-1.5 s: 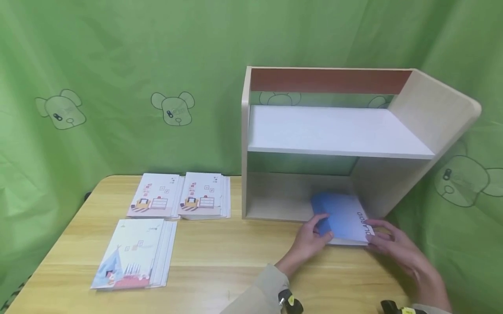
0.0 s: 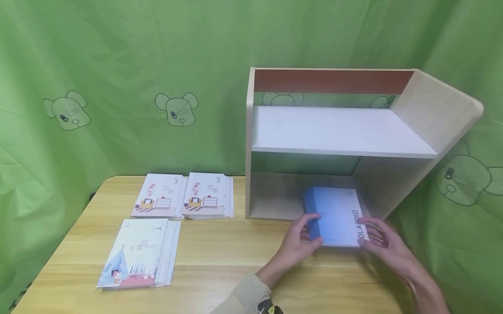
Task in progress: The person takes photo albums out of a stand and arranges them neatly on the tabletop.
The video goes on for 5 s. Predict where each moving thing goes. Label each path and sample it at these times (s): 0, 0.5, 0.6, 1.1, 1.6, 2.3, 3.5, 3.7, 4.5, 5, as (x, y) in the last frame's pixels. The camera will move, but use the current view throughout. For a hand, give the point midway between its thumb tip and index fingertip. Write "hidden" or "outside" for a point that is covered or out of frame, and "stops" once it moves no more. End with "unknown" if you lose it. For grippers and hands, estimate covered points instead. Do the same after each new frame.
stack of blue Polaroid photo albums: (336, 216) (331, 219) (330, 219) (325, 222) (318, 223) (308, 224) (293, 230) (289, 230) (281, 231) (274, 233)
left hand: (333, 227) (328, 230) (328, 230) (321, 232) (313, 234) (303, 236) (289, 242) (286, 242) (278, 243) (270, 246)
right hand: (369, 227) (364, 231) (364, 231) (358, 235) (350, 235) (340, 237) (324, 242) (321, 242) (313, 245) (305, 246)

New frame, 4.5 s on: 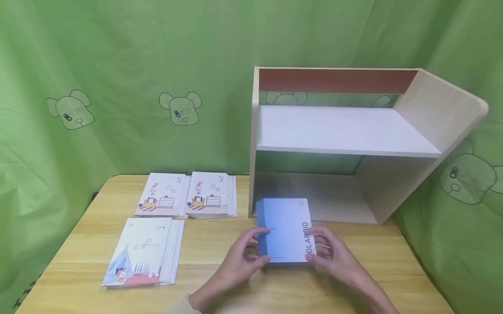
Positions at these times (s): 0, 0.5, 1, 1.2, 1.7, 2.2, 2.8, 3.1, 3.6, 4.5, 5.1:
stack of blue Polaroid photo albums: (285, 230) (278, 232) (270, 234) (266, 235) (256, 233) (248, 233) (240, 235) (233, 237) (222, 241) (215, 242) (213, 244)
left hand: (282, 242) (274, 245) (266, 247) (262, 248) (253, 247) (243, 246) (234, 248) (227, 250) (217, 253) (209, 253) (209, 253)
right hand: (317, 244) (309, 245) (301, 246) (297, 247) (287, 246) (278, 245) (269, 248) (262, 248) (251, 252) (243, 254) (241, 255)

